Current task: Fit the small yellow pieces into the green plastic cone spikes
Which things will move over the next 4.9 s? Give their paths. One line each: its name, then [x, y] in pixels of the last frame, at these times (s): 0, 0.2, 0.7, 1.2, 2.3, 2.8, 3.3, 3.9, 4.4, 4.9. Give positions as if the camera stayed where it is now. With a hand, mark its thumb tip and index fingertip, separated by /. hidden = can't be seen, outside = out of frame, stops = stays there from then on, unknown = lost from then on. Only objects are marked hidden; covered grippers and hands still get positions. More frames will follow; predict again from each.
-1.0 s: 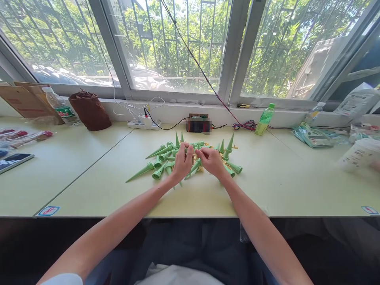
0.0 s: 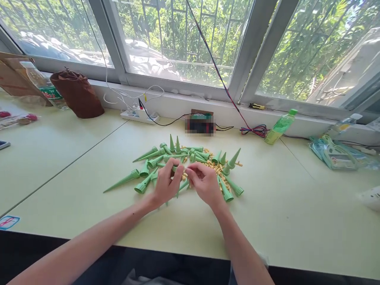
green plastic cone spike: [175, 169] [174, 171] [172, 172] [173, 174] [179, 168] [187, 161] [184, 162] [182, 163] [182, 172] [187, 169]
left hand: [182, 165]/[180, 170] [181, 167]/[180, 173] [179, 167]/[179, 175] [180, 168]/[178, 178] [188, 166]/[179, 171] [197, 156]/[187, 164] [195, 161]/[185, 167] [194, 159]/[188, 162] [193, 157]/[188, 163] [192, 156]/[187, 163]
right hand: [187, 170]/[186, 174] [187, 172]/[184, 172] [186, 171]/[183, 173] [187, 173]/[185, 177] [188, 169]/[191, 178] [195, 162]/[196, 171] [191, 164]/[194, 172] [189, 169]/[191, 172] [188, 167]/[191, 172] [190, 165]/[193, 169]

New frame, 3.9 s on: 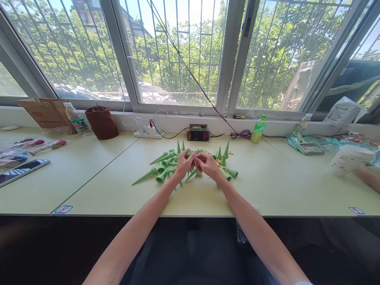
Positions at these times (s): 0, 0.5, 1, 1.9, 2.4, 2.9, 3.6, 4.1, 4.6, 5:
green plastic cone spike: [189, 155] [190, 163] [193, 161] [195, 160] [198, 162] [198, 161] [198, 161] [199, 155] stops
left hand: [198, 151]/[193, 156] [197, 150]/[193, 157] [196, 150]/[192, 156] [195, 150]/[193, 158] [200, 152]/[196, 156] [201, 152]/[195, 152] [204, 155]/[198, 154] [206, 158]/[200, 155] [204, 155]/[199, 152] [205, 158]/[200, 153]
right hand: [194, 158]/[196, 162] [194, 158]/[196, 162] [195, 156]/[197, 161] [197, 153]/[201, 164] [202, 148]/[202, 159] [200, 149]/[202, 159] [201, 149]/[204, 162] [202, 149]/[206, 163] [203, 149]/[204, 164] [205, 151]/[206, 162]

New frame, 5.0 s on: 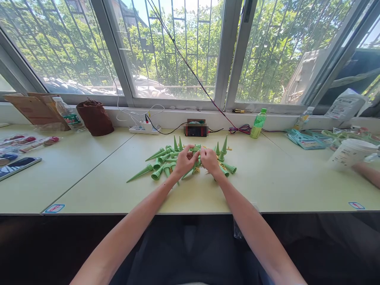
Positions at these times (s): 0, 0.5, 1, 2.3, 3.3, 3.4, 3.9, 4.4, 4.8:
left hand: [202, 154]/[197, 150] [199, 151]/[195, 150] [196, 147]/[193, 149] [199, 149]/[195, 149] [197, 149]/[196, 151] [198, 149]/[197, 151] [197, 149]/[196, 150] [199, 151]/[198, 149] [196, 146]/[195, 147]
right hand: [202, 147]/[203, 159] [199, 147]/[199, 151] [196, 152]/[195, 152] [198, 147]/[199, 158] [198, 147]/[201, 158] [199, 146]/[202, 159] [199, 146]/[201, 159] [202, 147]/[203, 158] [203, 144]/[204, 156]

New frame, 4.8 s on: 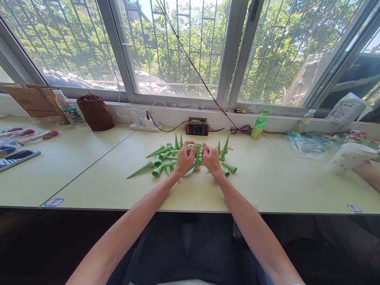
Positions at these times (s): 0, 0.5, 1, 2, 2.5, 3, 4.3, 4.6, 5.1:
left hand: [197, 145]/[196, 146] [192, 141]/[193, 156] [190, 140]/[193, 159] [193, 142]/[197, 161] [197, 144]/[199, 158] [200, 150]/[196, 159] [193, 141]/[198, 148] [198, 144]/[194, 157] [198, 145]/[197, 151]

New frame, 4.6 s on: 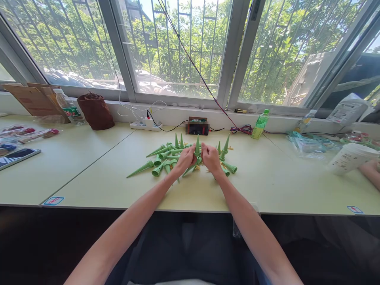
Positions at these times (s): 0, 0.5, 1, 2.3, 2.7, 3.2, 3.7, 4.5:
left hand: [198, 143]/[194, 156] [199, 145]/[197, 151] [201, 148]/[198, 147] [193, 140]/[195, 152] stops

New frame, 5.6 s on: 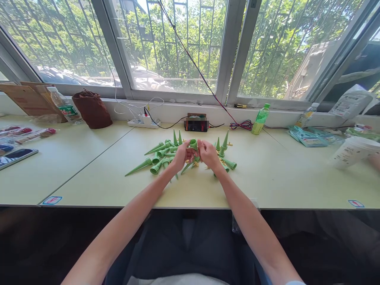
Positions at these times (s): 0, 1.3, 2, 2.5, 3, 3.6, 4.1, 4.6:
left hand: [191, 139]/[193, 151] [194, 142]/[193, 148] [195, 140]/[197, 144] [196, 140]/[195, 147] [198, 143]/[194, 148] [201, 148]/[198, 146] [202, 147]/[201, 146] [203, 148]/[203, 144]

